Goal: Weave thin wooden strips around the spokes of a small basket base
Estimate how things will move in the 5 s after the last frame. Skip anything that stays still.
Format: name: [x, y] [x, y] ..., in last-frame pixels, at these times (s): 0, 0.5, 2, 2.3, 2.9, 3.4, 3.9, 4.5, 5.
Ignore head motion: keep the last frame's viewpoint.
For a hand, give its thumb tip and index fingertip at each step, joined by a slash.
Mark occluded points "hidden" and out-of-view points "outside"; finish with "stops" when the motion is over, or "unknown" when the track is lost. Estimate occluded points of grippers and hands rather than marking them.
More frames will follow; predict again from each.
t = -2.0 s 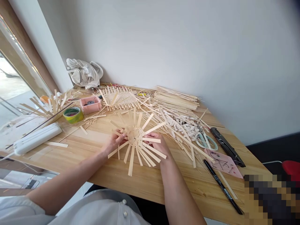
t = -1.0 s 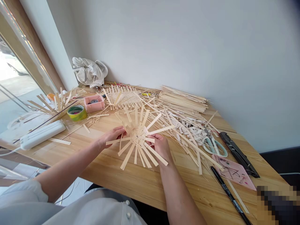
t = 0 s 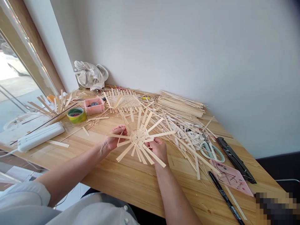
round spoked basket base: [138, 138] [139, 135] [138, 132] [137, 131] [137, 132] [140, 132] [145, 131] [139, 132] [134, 134]
left hand: [125, 129]/[124, 129] [127, 135]/[130, 124] unknown
right hand: [147, 139]/[148, 141] [148, 139]/[150, 142] [144, 138]/[145, 139] [143, 137]/[142, 138] [141, 138]/[143, 138] [145, 137]/[146, 137] [147, 136]/[147, 136] [141, 137]/[143, 139] [141, 152]/[143, 144]

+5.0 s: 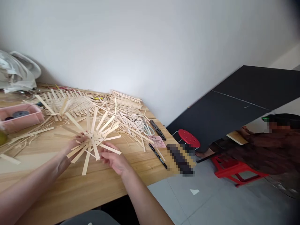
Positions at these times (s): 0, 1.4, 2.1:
round spoked basket base: [93, 139] [96, 156] [97, 157]
right hand: [104, 153]/[104, 145] [113, 139]/[115, 143] [106, 145]/[106, 149]

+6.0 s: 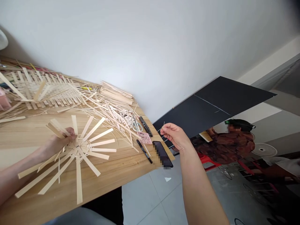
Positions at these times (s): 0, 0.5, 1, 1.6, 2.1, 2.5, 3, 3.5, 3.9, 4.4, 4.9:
round spoked basket base: [79, 148] [80, 148] [81, 148] [79, 148] [76, 148] [72, 148] [54, 153] stops
long thin weaving strip: [161, 129] [150, 138] [139, 133] [148, 118] [109, 128] [116, 127] [109, 129] [108, 133] [99, 160] [126, 164] [125, 183]
right hand: [163, 127]/[164, 129] [153, 141]/[151, 142] [140, 134]/[141, 136] [149, 116]/[152, 118] [110, 132]/[112, 132] [117, 127]/[118, 128] [111, 130]/[112, 130] [117, 131]/[119, 129] [109, 156]/[104, 137] [129, 166]/[133, 176] [132, 176]/[135, 187]

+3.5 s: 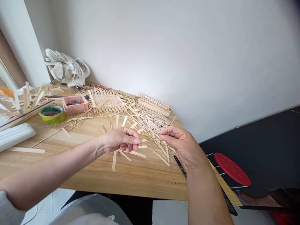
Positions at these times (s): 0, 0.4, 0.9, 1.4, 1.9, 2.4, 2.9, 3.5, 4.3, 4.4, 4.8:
long thin weaving strip: [152, 136] [145, 155] [171, 166] [172, 181] [150, 149] [146, 148] [143, 156] [145, 159] [138, 153] stops
left hand: [143, 141]/[138, 144] [150, 148]/[143, 150] [159, 175]/[150, 182] unknown
right hand: [159, 137]/[160, 135] [152, 155]/[147, 139] [175, 168]/[178, 181] [180, 176]/[182, 188] [152, 148]/[153, 158] [147, 148]/[148, 155] [138, 162]/[131, 164] [148, 158]/[149, 171] [140, 151]/[140, 159] stops

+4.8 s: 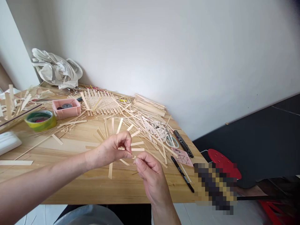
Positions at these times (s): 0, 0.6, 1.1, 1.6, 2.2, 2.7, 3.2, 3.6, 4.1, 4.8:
long thin weaving strip: [134, 157] [144, 153] [148, 156] [138, 154] [142, 155] [140, 156] [139, 154] [138, 154] [137, 154] [139, 156]
left hand: [134, 156]/[130, 150] [136, 149]/[137, 152] [137, 146]/[140, 154] [138, 146]/[133, 149] [139, 153]/[141, 157] [139, 152]/[134, 158] [137, 152]/[136, 157] [137, 151]/[132, 157] [138, 157]/[130, 155] [135, 150]/[138, 155]
right hand: [137, 158]/[138, 167] [150, 156]/[149, 164] [153, 151]/[153, 159] [140, 158]/[138, 162] [144, 155]/[141, 163] [142, 156]/[141, 164] [141, 154]/[142, 165] [141, 153]/[143, 163] [139, 153]/[141, 162] [142, 158]/[140, 165]

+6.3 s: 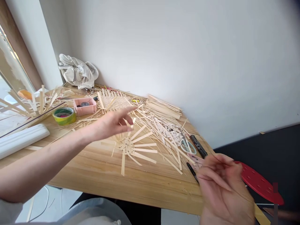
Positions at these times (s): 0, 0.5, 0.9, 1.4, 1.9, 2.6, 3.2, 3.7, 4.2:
round spoked basket base: [127, 146] [127, 146] [128, 143] [130, 144] [130, 142] [129, 143] [133, 152] [132, 151] [128, 154]
long thin weaving strip: [193, 162] [165, 161] [158, 162] hidden hidden [163, 181] [159, 168] [156, 159] [156, 159]
left hand: [130, 125]/[135, 115] [111, 131]/[115, 129] [121, 135]/[124, 135] [125, 135]/[128, 132] [121, 127]/[129, 132] [123, 133]/[128, 132] [128, 133]/[131, 135] [125, 128]/[132, 132] [125, 131]/[131, 133]
right hand: [235, 164]/[231, 164] [167, 159]/[167, 161] [153, 165]/[154, 161] [146, 157]/[145, 157] [144, 158]/[143, 157] [170, 176]/[169, 178] [153, 149]/[152, 151] [159, 151]/[157, 148] [150, 151]/[151, 153]

